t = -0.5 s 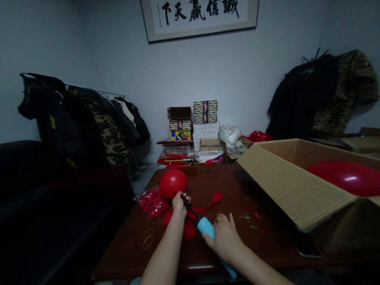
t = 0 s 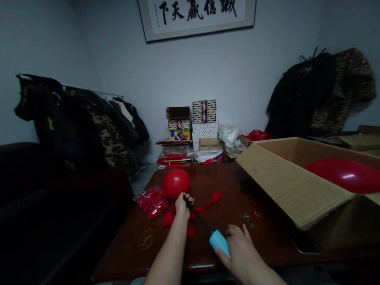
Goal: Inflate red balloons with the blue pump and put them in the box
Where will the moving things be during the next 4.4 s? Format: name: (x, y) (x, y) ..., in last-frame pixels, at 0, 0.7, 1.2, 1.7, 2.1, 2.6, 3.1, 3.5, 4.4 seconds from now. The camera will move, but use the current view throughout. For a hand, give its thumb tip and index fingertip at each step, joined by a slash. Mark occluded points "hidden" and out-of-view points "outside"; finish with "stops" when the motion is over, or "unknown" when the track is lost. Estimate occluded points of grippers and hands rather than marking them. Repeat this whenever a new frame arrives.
small inflated red balloon: (176, 184) (185, 188) (173, 181) (175, 180) (183, 181) (177, 181) (180, 186) (182, 189) (184, 191)
blue hand pump: (222, 249) (213, 238) (223, 252) (217, 241) (210, 232) (221, 250) (219, 248) (213, 242) (227, 276)
left hand: (185, 192)/(185, 194) (194, 199)/(194, 202) (185, 192)/(184, 194) (188, 191)/(188, 194) (191, 194)/(191, 197) (186, 193)/(186, 196) (188, 198)/(188, 201) (192, 204)/(192, 207) (194, 210)/(195, 215)
right hand: (218, 247)/(223, 240) (204, 226)/(212, 223) (220, 254)/(225, 248) (212, 236)/(218, 231) (202, 220)/(209, 218) (219, 252)/(225, 243) (216, 245)/(221, 239) (204, 231)/(212, 227) outside/(230, 272)

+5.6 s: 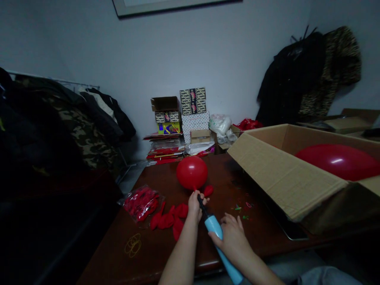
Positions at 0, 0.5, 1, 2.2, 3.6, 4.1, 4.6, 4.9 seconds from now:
small inflated red balloon: (192, 173) (187, 177) (188, 181) (185, 178) (183, 179) (185, 181) (182, 180) (180, 182)
blue hand pump: (218, 239) (226, 248) (220, 236) (227, 245) (225, 252) (216, 237) (227, 253) (231, 257)
left hand: (197, 189)/(198, 193) (196, 188)/(197, 191) (201, 199)/(201, 201) (193, 191)/(193, 193) (194, 195)/(194, 198) (197, 199)/(197, 202) (193, 196)/(193, 198) (193, 197)/(193, 199)
right hand: (212, 232)/(219, 229) (222, 242)/(227, 236) (211, 223)/(219, 221) (220, 237)/(225, 231) (223, 250)/(228, 244) (207, 224)/(216, 219) (225, 255)/(232, 244) (230, 261)/(235, 249)

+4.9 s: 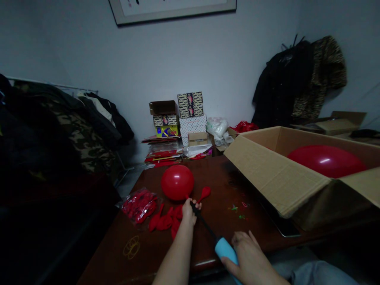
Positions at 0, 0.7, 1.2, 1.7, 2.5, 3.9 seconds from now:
blue hand pump: (227, 254) (215, 240) (220, 246) (226, 253) (212, 239) (219, 244)
right hand: (225, 256)/(230, 246) (206, 228)/(214, 222) (214, 241)/(222, 234) (224, 252)/(229, 243) (204, 225)/(213, 222) (209, 234)/(217, 226)

